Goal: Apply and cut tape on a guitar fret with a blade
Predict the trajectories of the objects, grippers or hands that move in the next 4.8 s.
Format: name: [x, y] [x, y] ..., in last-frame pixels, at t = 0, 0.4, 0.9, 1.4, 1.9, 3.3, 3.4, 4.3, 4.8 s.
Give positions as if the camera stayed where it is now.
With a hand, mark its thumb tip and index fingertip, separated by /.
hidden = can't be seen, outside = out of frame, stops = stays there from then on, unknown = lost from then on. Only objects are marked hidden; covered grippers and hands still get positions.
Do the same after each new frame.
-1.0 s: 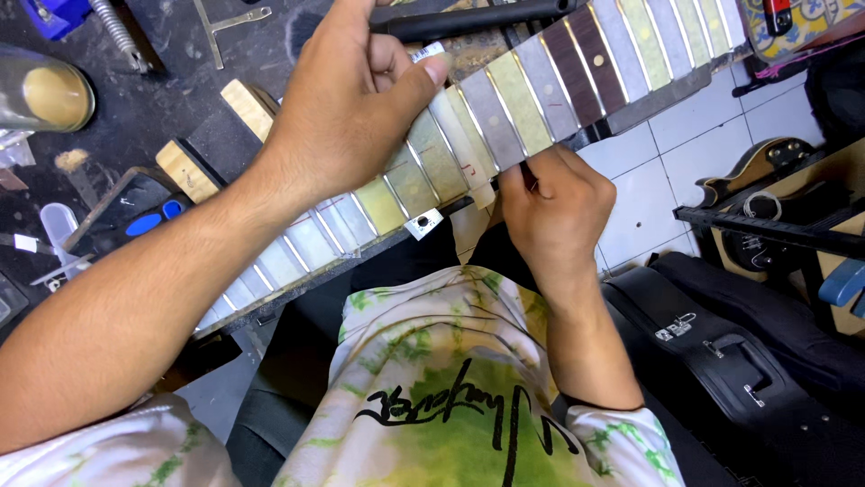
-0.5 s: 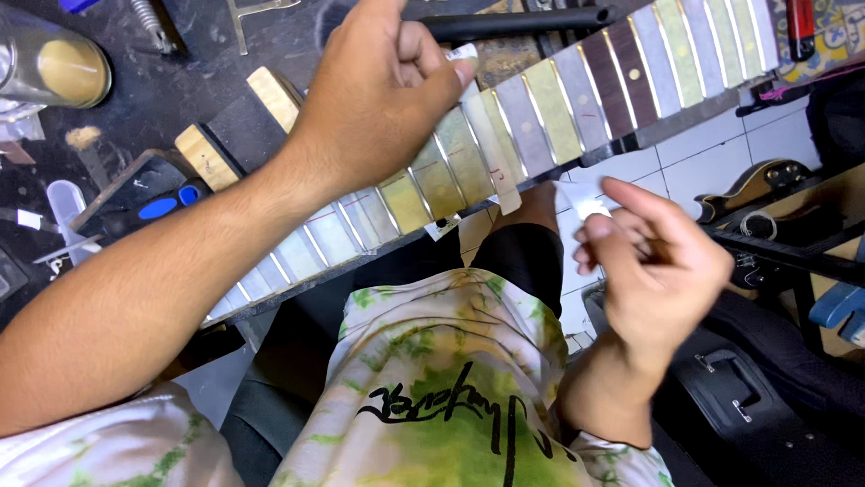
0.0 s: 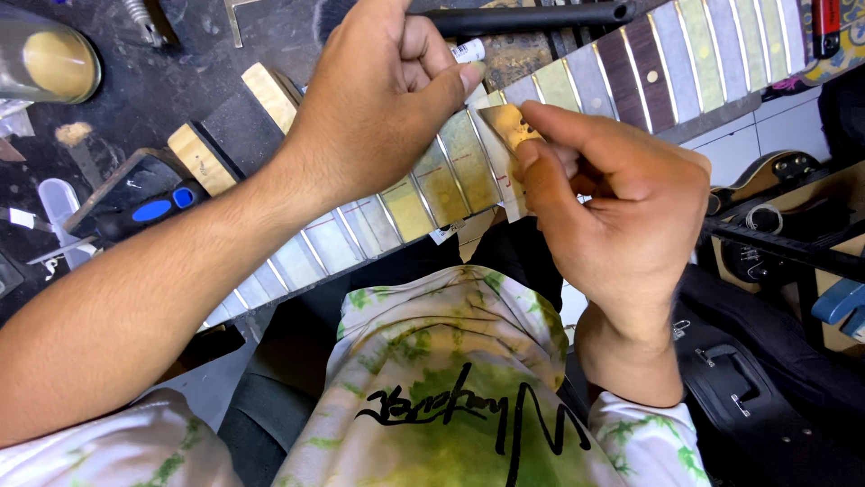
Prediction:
small metal blade: [506, 124] [498, 121] [501, 152] [520, 230] [521, 150] [523, 216] [523, 226] [553, 215] [600, 201]
left hand: [476, 66]/outside [477, 69]/[449, 54] [475, 66]/[444, 94] [481, 67]/[445, 106] [480, 72]/[452, 73] [474, 66]/[441, 105] [472, 67]/[443, 104] [487, 197]/[527, 188] [536, 198]/[538, 209]
right hand: [531, 136]/[530, 108] [523, 130]/[516, 108] [525, 177]/[509, 159] [567, 252]/[529, 244] [557, 167]/[540, 157] [569, 237]/[539, 215] [554, 248]/[530, 224] [565, 208]/[574, 176] [621, 198]/[634, 177]

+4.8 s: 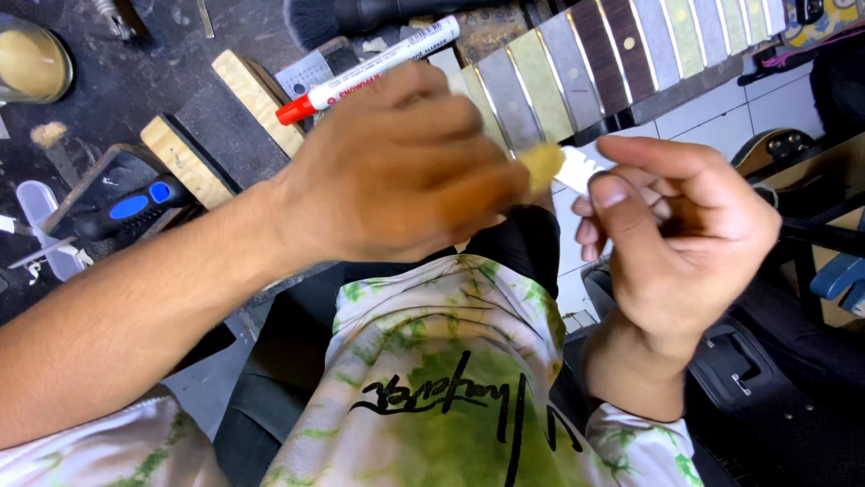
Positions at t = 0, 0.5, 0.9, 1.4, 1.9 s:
small metal blade: [578, 170] [591, 176] [550, 158] hidden hidden
right hand: [600, 167]/[612, 143] [621, 175]/[634, 157] [566, 168]/[570, 150] [531, 163]/[533, 166] [553, 175]/[554, 147]

